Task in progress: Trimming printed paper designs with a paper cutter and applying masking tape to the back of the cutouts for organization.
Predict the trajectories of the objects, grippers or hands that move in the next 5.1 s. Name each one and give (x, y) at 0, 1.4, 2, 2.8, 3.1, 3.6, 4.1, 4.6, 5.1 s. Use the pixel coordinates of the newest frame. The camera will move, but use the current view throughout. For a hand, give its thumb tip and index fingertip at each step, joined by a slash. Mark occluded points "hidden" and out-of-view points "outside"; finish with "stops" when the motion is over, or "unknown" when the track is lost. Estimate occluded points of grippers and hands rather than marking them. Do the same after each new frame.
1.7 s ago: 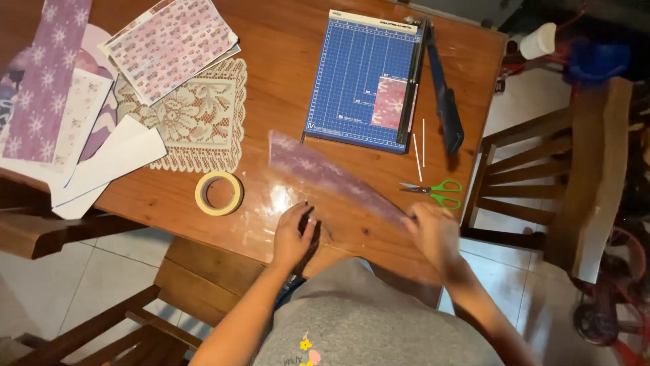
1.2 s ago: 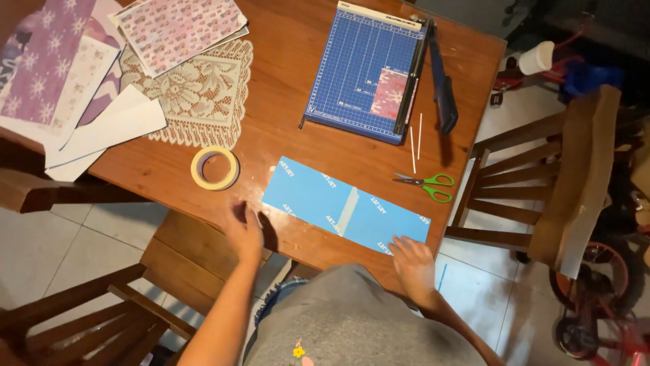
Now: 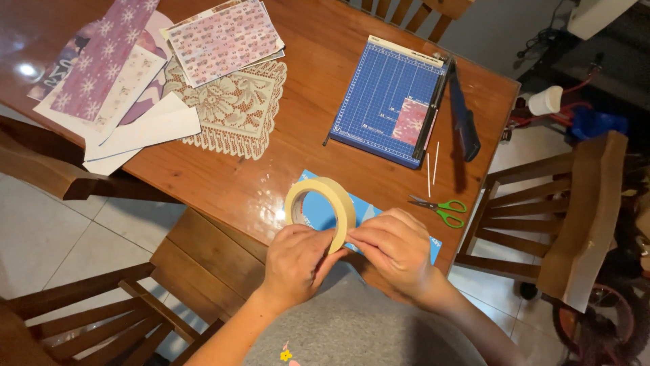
masking tape roll: (319, 213) (324, 224) (309, 229) (227, 210) (227, 190) stops
piece of masking tape: hidden hidden (332, 234) (379, 173) (350, 193) (316, 183) (296, 188) stops
left hand: (344, 249)/(337, 234) (347, 254)/(336, 246) (308, 240)/(311, 239) (252, 211)/(238, 207) (252, 193)/(235, 182) (305, 199)/(304, 196) (288, 206)/(288, 209) stops
right hand: (349, 237)/(350, 234) (348, 229)/(348, 228) (355, 218)/(355, 225) (396, 192)/(404, 194) (371, 191)/(381, 190) (330, 183)/(335, 178) (303, 176)/(305, 173) stops

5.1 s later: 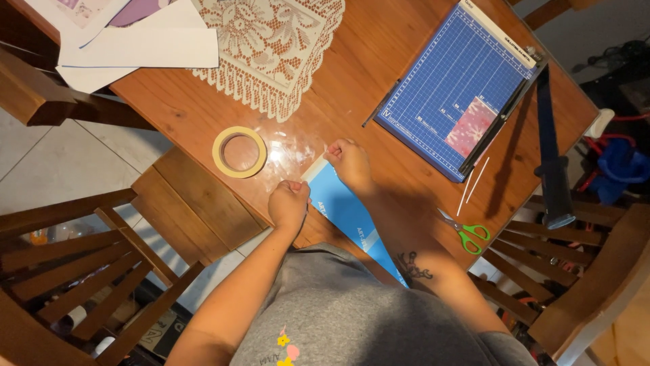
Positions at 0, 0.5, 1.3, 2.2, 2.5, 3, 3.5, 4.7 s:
long pink snowflake paper strip with blue back: (368, 236) (368, 236) (385, 229) (321, 204) (277, 161) (308, 155) (328, 158) (324, 154)
piece of masking tape: (315, 169) (318, 164) (313, 165) (361, 169) (382, 171) (392, 211) stops
left hand: (303, 186)/(301, 191) (302, 192)/(306, 177) (363, 258)/(377, 234) (315, 211)/(312, 194) (279, 196)/(270, 193) (313, 169)/(309, 170) (351, 218)/(364, 199) (399, 197)/(419, 171)
right hand: (327, 155)/(329, 153) (331, 186)/(312, 176) (417, 263)/(448, 244) (534, 254)/(513, 226) (404, 231)/(424, 201) (388, 219)/(402, 207) (385, 220)/(390, 216) (509, 147)/(530, 159)

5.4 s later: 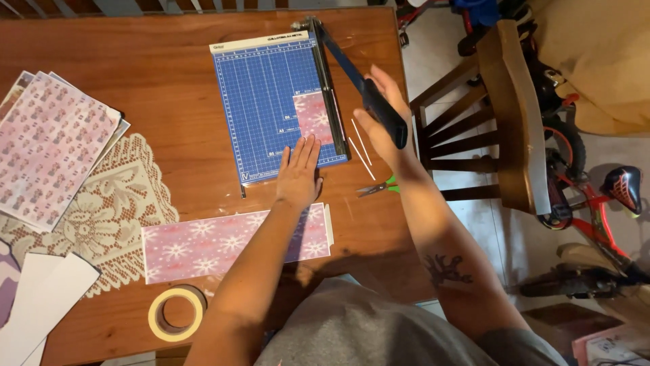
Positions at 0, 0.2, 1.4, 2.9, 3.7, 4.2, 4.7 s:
small pink snowflake paper piece: (313, 118) (313, 118) (369, 211) (347, 227) stops
left hand: (321, 182)/(318, 141) (319, 183)/(316, 144) (318, 270)/(318, 251) (325, 250)/(325, 240) (329, 249)/(328, 237) stops
right hand: (353, 109)/(369, 69) (354, 139)/(357, 131) (383, 229)/(383, 227) (354, 219)/(356, 214) stops

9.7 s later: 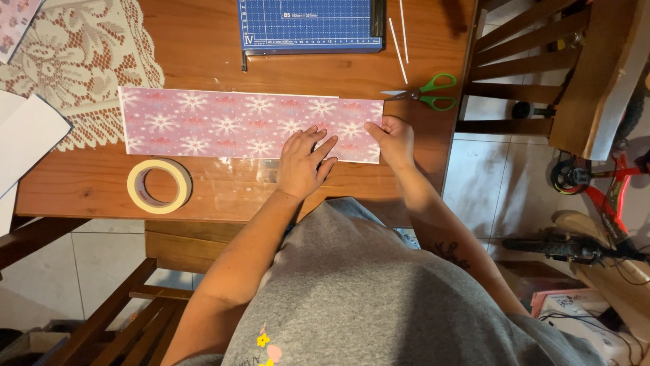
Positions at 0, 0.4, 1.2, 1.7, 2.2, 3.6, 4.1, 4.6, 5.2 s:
thin white paper trimmings: (401, 41) (401, 41) (401, 41) (401, 41) (401, 41) (401, 41) (479, 23) hidden hidden
left hand: (337, 158)/(337, 138) (337, 157)/(337, 137) (336, 157)/(336, 137) (340, 168)/(339, 144) (343, 178)/(336, 151) (342, 179)/(340, 150) (338, 174)/(340, 148) stops
right hand: (369, 127)/(372, 127) (368, 126)/(372, 126) (374, 119)/(379, 120) (344, 148)/(333, 132) (346, 156)/(335, 148) (390, 47)/(434, 7) (457, 25)/(463, 30) (478, 164)/(467, 169) (377, 8)/outside

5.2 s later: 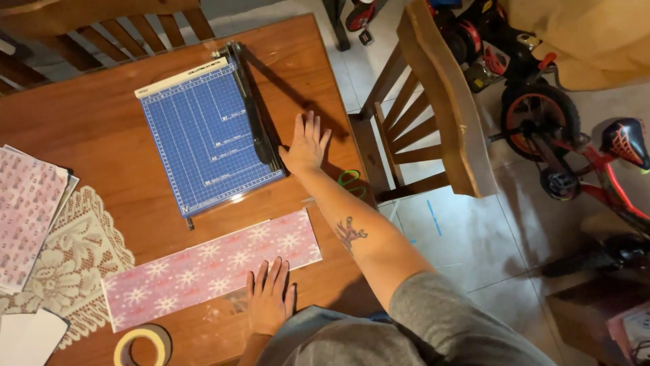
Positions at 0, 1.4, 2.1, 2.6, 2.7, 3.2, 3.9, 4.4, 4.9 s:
long pink snowflake paper strip with blue back: (201, 269) (201, 269) (201, 269) (202, 271) (198, 275) outside outside outside outside
small pink snowflake paper piece: (296, 240) (296, 240) (296, 240) (302, 249) (302, 248) (234, 292) outside outside outside
left hand: (293, 285)/(287, 263) (296, 284)/(286, 261) (296, 286)/(287, 268) (289, 294)/(275, 274) (288, 293)/(271, 270) (213, 313)/(183, 307) outside outside outside
right hand: (280, 148)/(299, 114) (354, 266)/(347, 253) (279, 237)/(274, 216) (275, 234)/(278, 226) (272, 231)/(277, 225) (262, 268)/(267, 280) (160, 299)/(150, 274) (201, 288)/(174, 274) (191, 297)/(168, 282)

